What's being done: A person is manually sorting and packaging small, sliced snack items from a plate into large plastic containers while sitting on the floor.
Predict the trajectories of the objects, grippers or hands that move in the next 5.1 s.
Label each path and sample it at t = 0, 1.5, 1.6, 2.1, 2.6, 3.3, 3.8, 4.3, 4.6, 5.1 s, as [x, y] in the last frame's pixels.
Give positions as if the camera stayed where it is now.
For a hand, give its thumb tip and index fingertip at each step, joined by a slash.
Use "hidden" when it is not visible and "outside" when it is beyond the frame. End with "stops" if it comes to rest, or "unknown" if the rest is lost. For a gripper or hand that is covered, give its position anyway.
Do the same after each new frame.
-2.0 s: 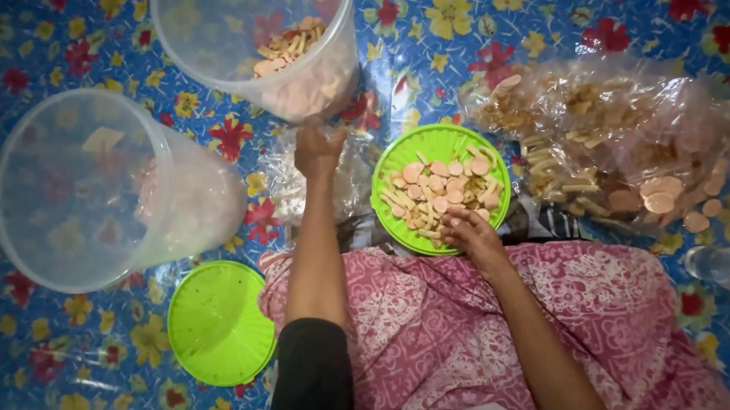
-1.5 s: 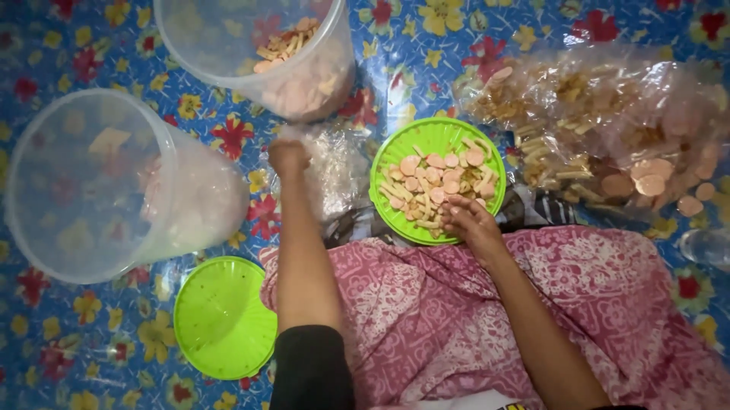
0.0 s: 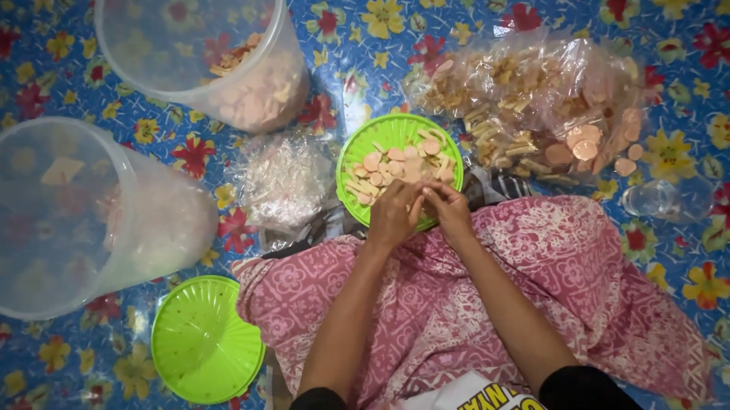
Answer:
small clear plastic snack bag: [420, 189] [411, 195] [413, 192] [418, 189] [424, 182] [416, 178] [415, 191] [420, 194] [418, 194] [404, 178]
left hand: [422, 199]/[421, 187] [413, 199]/[410, 195] [405, 196]/[408, 188] [406, 194]/[405, 181] [414, 190]/[414, 184] [365, 176]/[362, 156] [414, 201]/[406, 165] [416, 213]/[417, 187] [409, 202]/[415, 193] [401, 178]/[397, 168]
right hand: [426, 191]/[426, 183] [431, 208]/[417, 204] [432, 208]/[421, 204] [434, 204]/[426, 198] [443, 193]/[434, 187] [439, 189]/[432, 183] [436, 209]/[422, 197] [426, 207]/[417, 198] [428, 204]/[422, 191] [457, 172]/[452, 161]

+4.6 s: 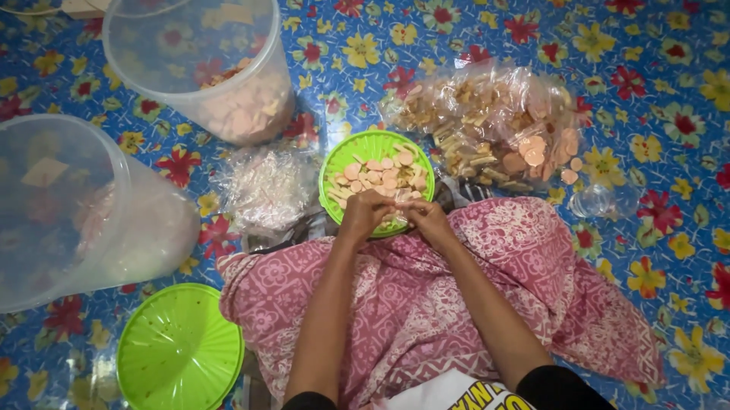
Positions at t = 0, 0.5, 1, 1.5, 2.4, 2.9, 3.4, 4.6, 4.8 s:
small clear plastic snack bag: [397, 205] [386, 189] [392, 189] [398, 193] [385, 194] [388, 195] [389, 190] [390, 200] [390, 200]
left hand: [390, 213]/[395, 203] [382, 189]/[379, 180] [390, 194]/[388, 185] [394, 199]/[393, 189] [381, 198]/[377, 185] [385, 197]/[384, 184] [383, 191]/[381, 177] [387, 201]/[385, 183] [389, 206]/[390, 185]
right hand: [406, 214]/[400, 203] [428, 190]/[424, 180] [426, 183]/[422, 172] [411, 193]/[415, 179] [410, 198]/[406, 181] [403, 197]/[400, 185] [411, 185]/[411, 174] [397, 199]/[398, 190] [396, 199]/[397, 193]

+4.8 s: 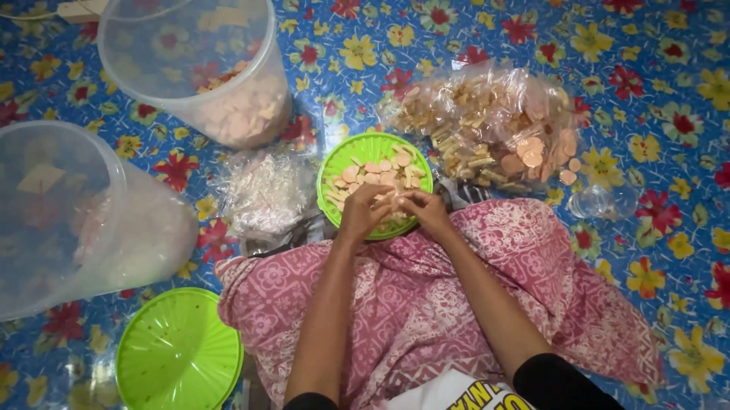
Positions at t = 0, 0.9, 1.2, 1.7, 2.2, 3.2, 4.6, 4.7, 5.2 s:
small clear plastic snack bag: [394, 203] [383, 187] [384, 192] [385, 196] [389, 193] [393, 196] [389, 206] stops
left hand: [392, 210]/[393, 188] [379, 185]/[371, 166] [384, 189]/[376, 168] [382, 193]/[376, 173] [381, 198]/[379, 178] [393, 206]/[390, 170] [389, 201]/[386, 194] stops
right hand: [399, 201]/[400, 196] [403, 197]/[399, 188] [393, 200]/[392, 182] [398, 199]/[395, 191] [411, 190]/[416, 173] [402, 194]/[408, 179] [399, 203]/[395, 183] stops

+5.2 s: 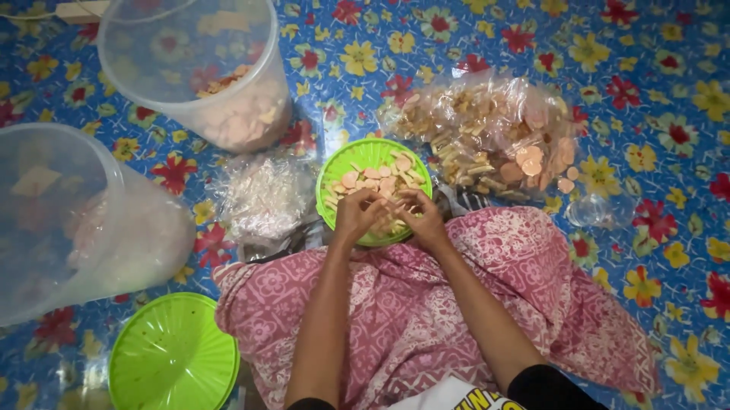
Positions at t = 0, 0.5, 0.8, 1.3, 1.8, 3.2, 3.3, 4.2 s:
small clear plastic snack bag: [388, 216] [388, 216] [386, 216] [384, 213] [383, 211] [556, 137] [537, 131] [549, 153]
left hand: [384, 206]/[383, 200] [389, 205]/[385, 200] [387, 198]/[382, 197] [379, 190]/[379, 194] [372, 184]/[376, 195] [348, 181]/[346, 173] [350, 184]/[349, 173] [310, 190]/[298, 185]
right hand: [395, 212]/[398, 194] [393, 213]/[394, 207] [394, 208]/[394, 205] [397, 201]/[400, 201] [399, 198]/[401, 200] [558, 134]/[565, 122] [522, 148]/[524, 138] [408, 204]/[407, 198]

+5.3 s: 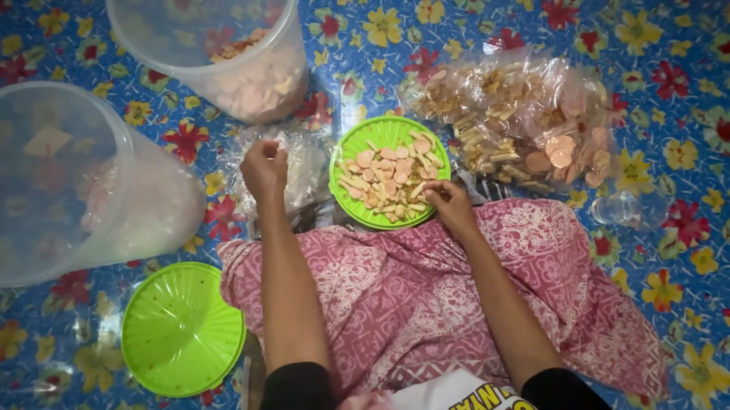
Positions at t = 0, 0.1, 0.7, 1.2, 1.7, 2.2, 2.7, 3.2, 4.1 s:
small clear plastic snack bag: hidden hidden hidden hidden hidden [275, 145] [280, 134] [405, 199] [412, 203]
left hand: [281, 154]/[277, 148] [293, 168]/[286, 159] [304, 161]/[295, 161] [295, 156]/[290, 154] [294, 156]/[279, 148] [282, 153]/[279, 151] [279, 135]/[282, 132] [390, 204]/[396, 190] [416, 204]/[414, 197]
right hand: [427, 196]/[426, 188] [427, 197]/[426, 189] [422, 198]/[421, 191] [418, 200]/[417, 192] [418, 200]/[418, 193] [419, 201]/[419, 194] [419, 200]/[417, 193] [415, 195]/[411, 191] [413, 208]/[412, 203]

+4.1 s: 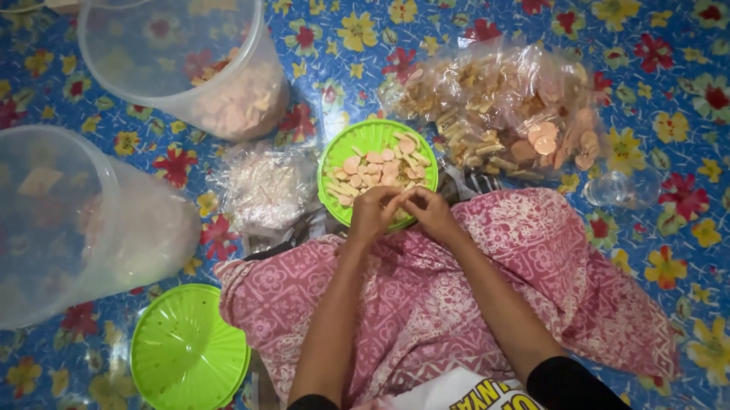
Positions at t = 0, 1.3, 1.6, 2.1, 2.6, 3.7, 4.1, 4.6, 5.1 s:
small clear plastic snack bag: [400, 200] [391, 192] [397, 203] [368, 193] [384, 187] [388, 189] [360, 189] [375, 188] [391, 194]
left hand: [404, 202]/[402, 194] [386, 189]/[383, 175] [401, 208]/[396, 191] [359, 179]/[347, 169] [384, 191]/[375, 178] [382, 187]/[379, 174] [358, 174]/[346, 164] [370, 186]/[360, 172] [380, 194]/[379, 182]
right hand: [402, 205]/[401, 201] [416, 205]/[407, 198] [410, 207]/[403, 198] [421, 193]/[414, 179] [411, 191]/[409, 182] [399, 193]/[400, 166] [382, 199]/[380, 189] [388, 199]/[391, 185] [409, 193]/[407, 181]

